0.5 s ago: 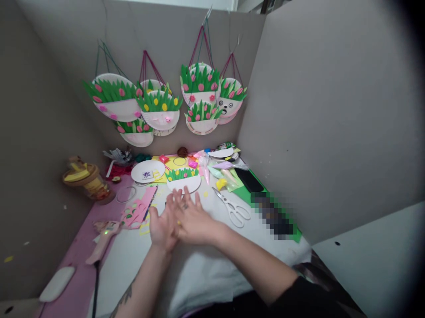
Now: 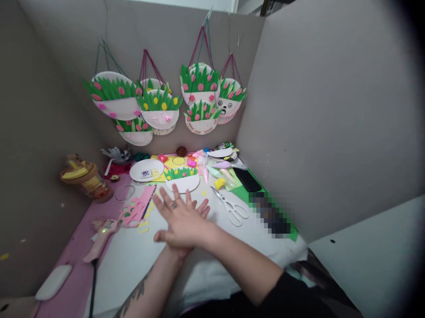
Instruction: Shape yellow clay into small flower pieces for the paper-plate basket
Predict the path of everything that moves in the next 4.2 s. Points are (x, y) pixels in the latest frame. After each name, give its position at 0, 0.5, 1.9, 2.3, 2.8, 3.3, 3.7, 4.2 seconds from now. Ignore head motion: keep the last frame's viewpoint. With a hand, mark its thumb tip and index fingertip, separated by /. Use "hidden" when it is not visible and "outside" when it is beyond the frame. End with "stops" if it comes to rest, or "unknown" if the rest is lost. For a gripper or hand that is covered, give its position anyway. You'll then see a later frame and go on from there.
small yellow clay ball: hidden hidden (184, 203) (185, 202) (184, 203) (181, 204) (171, 209) (164, 213)
right hand: (151, 249)/(151, 201) (152, 239)/(155, 199) (183, 207)/(182, 199) (185, 205)/(183, 197) (185, 205)/(182, 200) (181, 209)/(179, 199) (173, 218)/(168, 204) (170, 225)/(161, 213)

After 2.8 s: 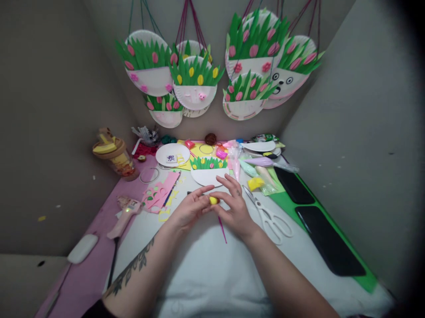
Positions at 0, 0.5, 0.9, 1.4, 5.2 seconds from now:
small yellow clay ball: (213, 201) (209, 201) (196, 203) (187, 206) hidden
left hand: (212, 199)/(214, 187) (209, 193)/(214, 185) (190, 185)/(206, 182) (169, 185)/(193, 176) (179, 187)/(192, 175)
right hand: (214, 203)/(210, 197) (208, 207)/(207, 194) (197, 215)/(194, 198) (194, 224)/(185, 208) (158, 201)/(162, 173)

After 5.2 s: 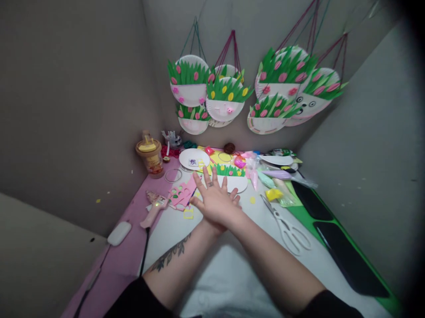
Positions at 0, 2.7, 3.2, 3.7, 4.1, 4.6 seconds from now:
left hand: (211, 187)/(220, 178) (194, 181)/(203, 168) (193, 179)/(214, 168) (194, 181)/(204, 168) (189, 186)/(196, 173) (184, 192)/(185, 177)
right hand: (193, 197)/(197, 173) (192, 196)/(198, 168) (195, 202)/(202, 170) (191, 219)/(190, 182) (191, 219)/(190, 183) (187, 214)/(189, 179)

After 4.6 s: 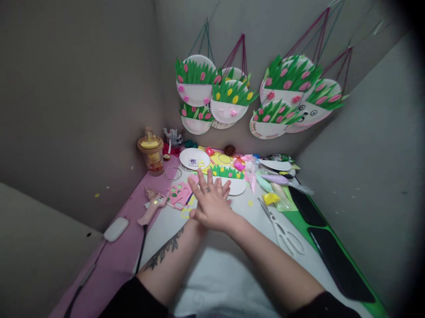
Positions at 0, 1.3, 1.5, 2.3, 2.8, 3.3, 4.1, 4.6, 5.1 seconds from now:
left hand: (184, 192)/(185, 177) (198, 184)/(211, 172) (197, 185)/(214, 174) (195, 181)/(211, 172) (194, 185)/(203, 172) (193, 184)/(205, 170) (188, 193)/(192, 174) (200, 181)/(214, 169) (197, 179)/(218, 172)
right hand: (186, 214)/(190, 179) (193, 202)/(198, 173) (193, 215)/(199, 181) (194, 213)/(205, 179) (190, 222)/(191, 184) (188, 206)/(192, 172) (191, 213)/(192, 179) (198, 201)/(203, 171) (202, 208)/(206, 177)

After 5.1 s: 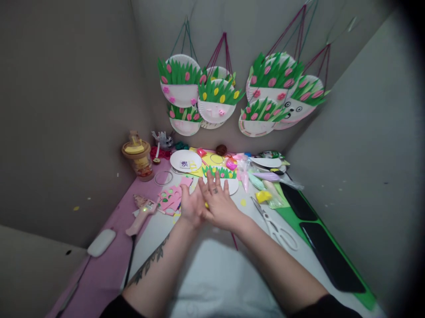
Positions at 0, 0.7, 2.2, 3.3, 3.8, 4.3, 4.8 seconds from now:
left hand: (187, 182)/(208, 173) (183, 185)/(199, 172) (181, 192)/(184, 177) (189, 187)/(201, 174) (191, 187)/(204, 175) unknown
right hand: (194, 212)/(195, 179) (187, 205)/(192, 174) (182, 213)/(188, 178) (185, 221)/(190, 184) (188, 212)/(196, 179) unknown

